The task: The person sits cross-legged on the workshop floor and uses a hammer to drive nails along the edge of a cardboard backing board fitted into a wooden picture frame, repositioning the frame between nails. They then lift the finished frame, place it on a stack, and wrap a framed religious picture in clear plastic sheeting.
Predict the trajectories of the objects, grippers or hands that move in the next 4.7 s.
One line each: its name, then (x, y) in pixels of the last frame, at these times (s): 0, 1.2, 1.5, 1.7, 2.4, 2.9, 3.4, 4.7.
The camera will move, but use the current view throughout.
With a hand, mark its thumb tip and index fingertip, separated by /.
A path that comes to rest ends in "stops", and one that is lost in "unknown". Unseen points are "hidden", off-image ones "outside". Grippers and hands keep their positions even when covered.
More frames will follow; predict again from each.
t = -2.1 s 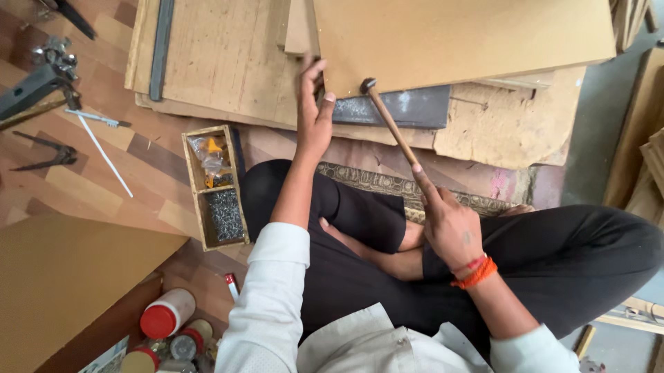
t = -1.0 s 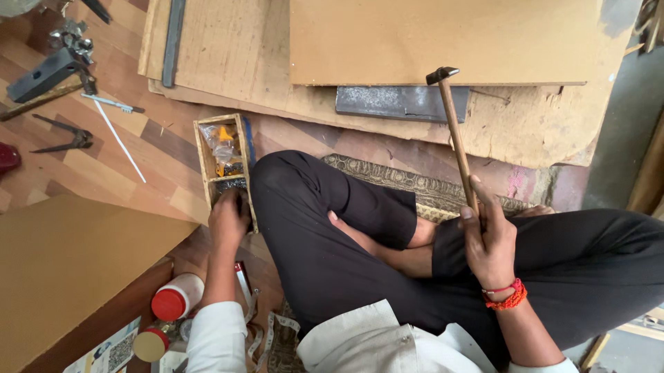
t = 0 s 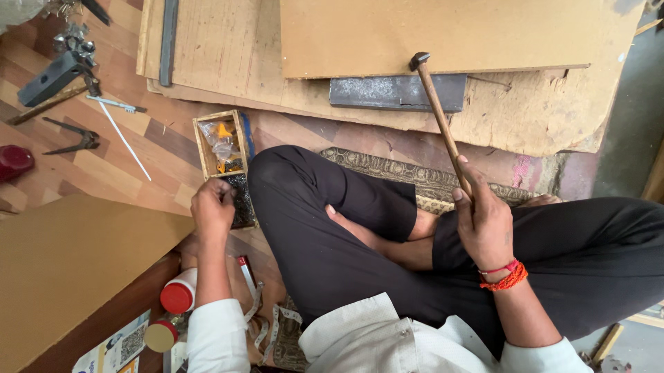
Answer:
wooden-handled hammer: (441, 119) (411, 114) (413, 116) (441, 111) (445, 129) (442, 129) (447, 140) (435, 116)
picture frame with brown backing board: (438, 35) (433, 26) (429, 22) (429, 23) (379, 26) (379, 26) (379, 26) (385, 27)
left hand: (228, 192)/(227, 189) (350, 69)/(355, 39) (350, 73)/(356, 41) (352, 70)/(353, 37) (210, 119)/(188, 109) (238, 201)/(235, 193) (220, 175)/(222, 174) (369, 85)/(369, 89)
right hand: (456, 189)/(464, 158) (447, 186)/(447, 155) (448, 191)/(443, 158) (449, 185)/(448, 157) (458, 202)/(468, 167) (456, 203)/(464, 168) (461, 211)/(469, 179) (462, 205)/(467, 174)

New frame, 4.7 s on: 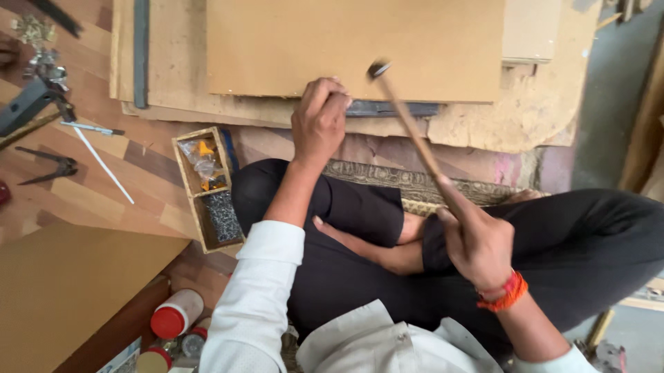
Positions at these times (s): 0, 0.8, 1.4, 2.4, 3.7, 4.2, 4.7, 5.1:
wooden-handled hammer: (411, 126) (448, 131) (479, 131) (458, 120) (502, 126) (416, 125) (415, 133) (409, 131)
picture frame with brown backing board: (353, 46) (335, 36) (336, 46) (340, 45) (330, 17) (318, 38) stops
left hand: (344, 100)/(345, 104) (292, 93)/(290, 86) (230, 219)/(226, 213) (405, 80)/(401, 77) (458, 83)/(450, 42) (370, 135)/(363, 116) (231, 222)/(230, 213) (215, 205)/(212, 205)
right hand: (445, 212)/(446, 182) (473, 206)/(477, 170) (491, 202)/(498, 170) (474, 204)/(483, 171) (503, 207)/(521, 170) (440, 197)/(441, 163) (437, 205)/(440, 170) (432, 203)/(436, 171)

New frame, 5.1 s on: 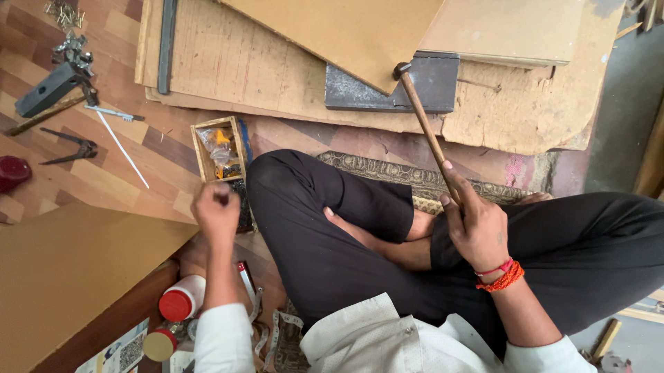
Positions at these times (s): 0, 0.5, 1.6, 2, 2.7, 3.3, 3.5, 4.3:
wooden-handled hammer: (425, 124) (422, 125) (417, 141) (407, 203) (425, 208) (401, 205) (400, 202) (415, 186)
picture frame with brown backing board: (342, 31) (345, 30) (339, 33) outside outside (455, 10) (451, 7) (428, 49)
left hand: (230, 190)/(228, 190) (376, 80)/(370, 74) (354, 79)/(365, 54) (328, 37)/(316, 30) (356, 74)/(323, 60) (316, 105)/(309, 90) (316, 67)/(309, 68) (236, 196)/(233, 193)
right hand: (445, 196)/(450, 164) (443, 197)/(446, 163) (440, 222)/(438, 187) (428, 268)/(431, 231) (443, 279)/(449, 243) (426, 269)/(426, 235) (424, 267)/(425, 235) (437, 251)/(445, 222)

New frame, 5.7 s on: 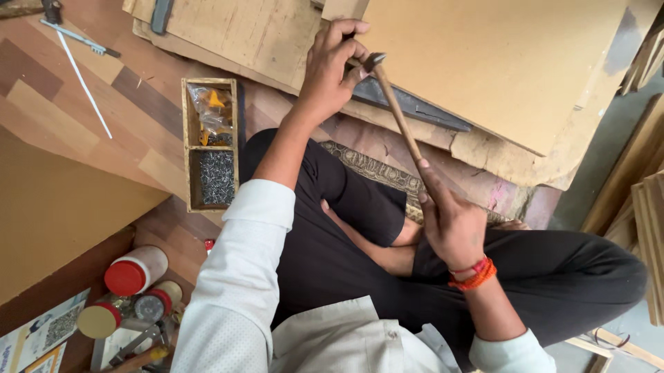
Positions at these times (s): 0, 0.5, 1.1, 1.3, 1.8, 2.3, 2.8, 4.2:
wooden-handled hammer: (400, 119) (503, 138) (424, 164) (447, 173) (436, 170) (433, 169) (435, 159) (435, 160)
picture frame with brown backing board: (488, 57) (484, 60) (483, 55) (470, 55) (450, 62) (450, 62) (447, 70) (444, 62)
left hand: (366, 72)/(362, 62) (348, 58)/(354, 43) (346, 57)/(352, 27) (338, 62)/(332, 38) (228, 174)/(227, 166) (220, 163)/(217, 160) (394, 94)/(388, 89) (371, 86)/(363, 88)
right hand: (424, 197)/(426, 169) (445, 195)/(456, 171) (435, 235)/(445, 204) (447, 246)/(459, 220) (438, 238)/(451, 211) (435, 239)/(449, 210) (442, 236)/(454, 208) (441, 237)/(449, 207)

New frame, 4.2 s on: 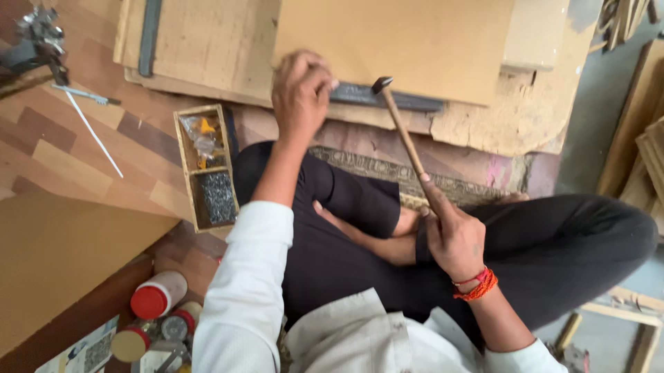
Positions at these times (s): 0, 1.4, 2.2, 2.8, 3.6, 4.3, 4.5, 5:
wooden-handled hammer: (406, 137) (454, 143) (486, 109) (443, 137) (454, 166) (478, 155) (475, 146) (452, 135)
picture frame with brown backing board: (392, 44) (390, 47) (389, 46) (384, 42) (359, 40) (359, 40) (359, 40) (348, 38)
left hand: (334, 80)/(326, 83) (314, 114)/(314, 107) (390, 90)/(390, 76) (377, 88)/(370, 83) (229, 197)/(228, 190) (229, 203)/(225, 202) (217, 174)/(215, 169) (398, 85)/(394, 78)
right hand: (427, 210)/(427, 179) (451, 213)/(463, 185) (469, 204)/(482, 180) (450, 211)/(453, 181) (462, 241)/(472, 210) (468, 227)/(482, 198) (468, 222)/(481, 192) (459, 212)/(463, 183)

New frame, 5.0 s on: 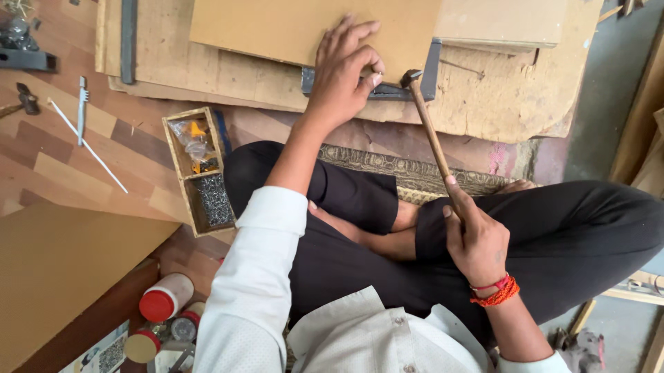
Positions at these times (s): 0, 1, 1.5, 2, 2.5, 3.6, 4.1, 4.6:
wooden-handled hammer: (431, 133) (432, 112) (478, 121) (435, 138) (398, 222) (514, 366) stops
picture frame with brown backing board: (316, 33) (319, 38) (316, 43) (318, 35) outside (523, 78) outside outside
dark metal block: (373, 88) (373, 88) (373, 88) (373, 88) (373, 88) hidden (378, 90) (372, 74)
left hand: (380, 77)/(374, 70) (386, 78)/(382, 70) (366, 72)/(389, 33) (365, 72)/(378, 33) (283, 52)/(237, 31) (214, 109)/(244, 80) (330, 87)/(312, 54) (293, 27)/(276, 1)
right hand: (450, 209)/(452, 179) (458, 202)/(463, 175) (467, 208)/(488, 183) (449, 218)/(454, 184) (406, 273)/(404, 239) (583, 216)/(598, 171) unknown

